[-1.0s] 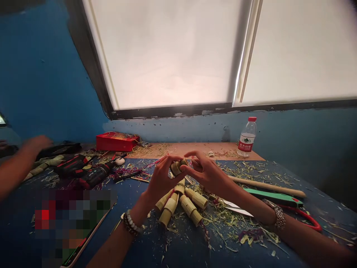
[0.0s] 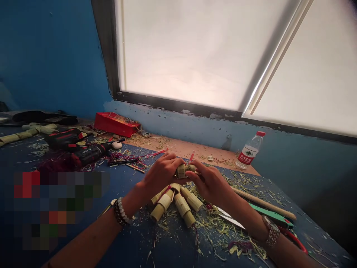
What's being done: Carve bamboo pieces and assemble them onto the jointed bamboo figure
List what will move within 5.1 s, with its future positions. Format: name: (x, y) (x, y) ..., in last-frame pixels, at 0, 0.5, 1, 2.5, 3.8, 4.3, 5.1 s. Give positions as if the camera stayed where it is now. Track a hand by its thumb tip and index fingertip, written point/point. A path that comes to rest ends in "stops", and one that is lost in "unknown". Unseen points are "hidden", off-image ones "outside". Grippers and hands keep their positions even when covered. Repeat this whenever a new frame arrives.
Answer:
short hollow bamboo segment: (185, 170) (182, 168) (172, 189) (184, 166) (188, 174) (189, 175) (183, 164)
thin bamboo stick: hidden hidden hidden (215, 159) hidden hidden (194, 161)
left hand: (190, 174)/(183, 170) (149, 146)/(178, 144) (166, 160)/(200, 170) (196, 175)/(191, 161) (196, 179)/(194, 169) (195, 179)/(194, 173) (195, 174)/(192, 160)
right hand: (187, 173)/(189, 175) (190, 167)/(191, 180) (176, 192)/(178, 188) (211, 155)/(214, 160) (206, 184)/(195, 185) (207, 181)/(194, 188) (207, 168)/(202, 168)

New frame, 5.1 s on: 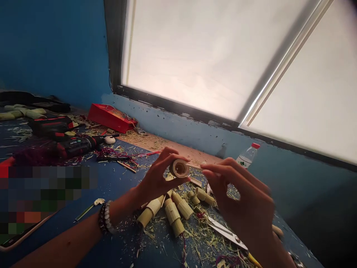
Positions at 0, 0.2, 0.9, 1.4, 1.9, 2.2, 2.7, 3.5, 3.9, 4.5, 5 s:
short hollow bamboo segment: (180, 168) (173, 158) (173, 159) (179, 167) (176, 164) (179, 160) (159, 155) hidden hidden hidden hidden
thin bamboo stick: (194, 166) (202, 159) (185, 166) (188, 173) (189, 174) (201, 163) (190, 165) (178, 176) (179, 172) (182, 173) (183, 169)
left hand: (191, 180)/(189, 165) (185, 164)/(182, 157) (168, 151)/(178, 163) (177, 159)/(184, 168) (181, 166)/(179, 163) (183, 163)/(178, 155) (164, 159)/(163, 149) (168, 169)/(173, 169) (178, 173)/(178, 172) (184, 173)/(182, 173) (184, 168)/(181, 169)
right hand: (206, 175)/(201, 175) (217, 165)/(209, 164) (202, 181)/(192, 172) (205, 190)/(192, 179) (215, 191)/(191, 177) (213, 178)/(205, 172) (197, 173)/(196, 173) (180, 183)/(179, 177) (179, 177)/(180, 173) (179, 175)/(185, 180) (182, 173)/(186, 177)

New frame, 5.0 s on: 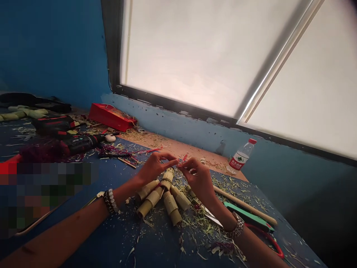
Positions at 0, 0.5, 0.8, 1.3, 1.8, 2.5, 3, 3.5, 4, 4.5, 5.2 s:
thin bamboo stick: (180, 163) (176, 162) (177, 162) (177, 164) (179, 162) (178, 163) (179, 155) (178, 164) (180, 167) (181, 166) (178, 169)
left hand: (180, 162)/(178, 164) (175, 157)/(177, 158) (176, 160)/(177, 160) (177, 162)/(177, 164) (181, 164)/(178, 167) (180, 165)/(179, 165) (174, 150)/(170, 153) (182, 167)/(178, 169) (178, 169)/(177, 171) (178, 168)/(176, 171) (175, 171)/(175, 176)
right hand: (179, 167)/(183, 171) (178, 164)/(175, 168) (176, 165)/(176, 171) (181, 164)/(180, 175) (181, 163)/(180, 173) (181, 164)/(184, 179) (196, 154)/(191, 148) (177, 165)/(179, 168) (185, 170)/(183, 173) (187, 174)/(183, 175) (183, 177)/(182, 183)

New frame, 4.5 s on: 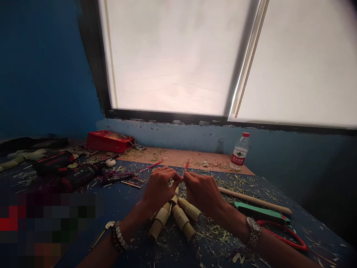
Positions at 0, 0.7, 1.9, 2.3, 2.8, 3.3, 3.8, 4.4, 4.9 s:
thin bamboo stick: (183, 176) (181, 180) (179, 175) (180, 172) (183, 172) (178, 172) (178, 171) (180, 172) (181, 173)
left hand: (181, 179)/(180, 182) (179, 182)/(180, 188) (177, 178)/(174, 186) (179, 176)/(179, 184) (183, 176)/(182, 174) (181, 173)/(176, 175) (180, 172)/(182, 171) (181, 172)/(180, 177) (180, 176)/(183, 174)
right hand: (190, 183)/(188, 185) (187, 187)/(188, 193) (186, 180)/(185, 186) (186, 173)/(185, 178) (183, 174)/(182, 179) (179, 176)/(178, 179) (180, 174)/(182, 177) (182, 175)/(186, 181) (180, 177)/(185, 175)

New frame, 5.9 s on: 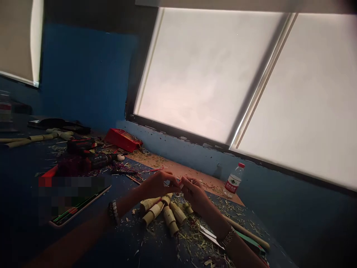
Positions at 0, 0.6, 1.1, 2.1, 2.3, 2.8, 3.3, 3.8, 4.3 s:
thin bamboo stick: (181, 183) (179, 178) (177, 177) (173, 183) (173, 182) (174, 179) (175, 184) hidden hidden
left hand: (180, 190)/(178, 189) (177, 183)/(175, 185) (176, 174)/(173, 179) (172, 180)/(170, 182) (174, 187)/(174, 189) (171, 178)/(171, 178) (174, 184)/(172, 186) (171, 181)/(171, 179) (158, 166)/(160, 155)
right hand: (182, 176)/(182, 189) (183, 175)/(184, 188) (177, 179)/(181, 190) (174, 182)/(175, 184) (183, 176)/(183, 179) (180, 178)/(178, 180) (177, 183)/(175, 185) (181, 180)/(179, 172) (188, 176)/(186, 168)

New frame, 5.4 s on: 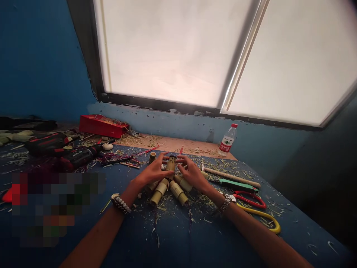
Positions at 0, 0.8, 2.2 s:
left hand: (174, 173)/(170, 153) (172, 155)/(172, 148) (175, 179)/(176, 173)

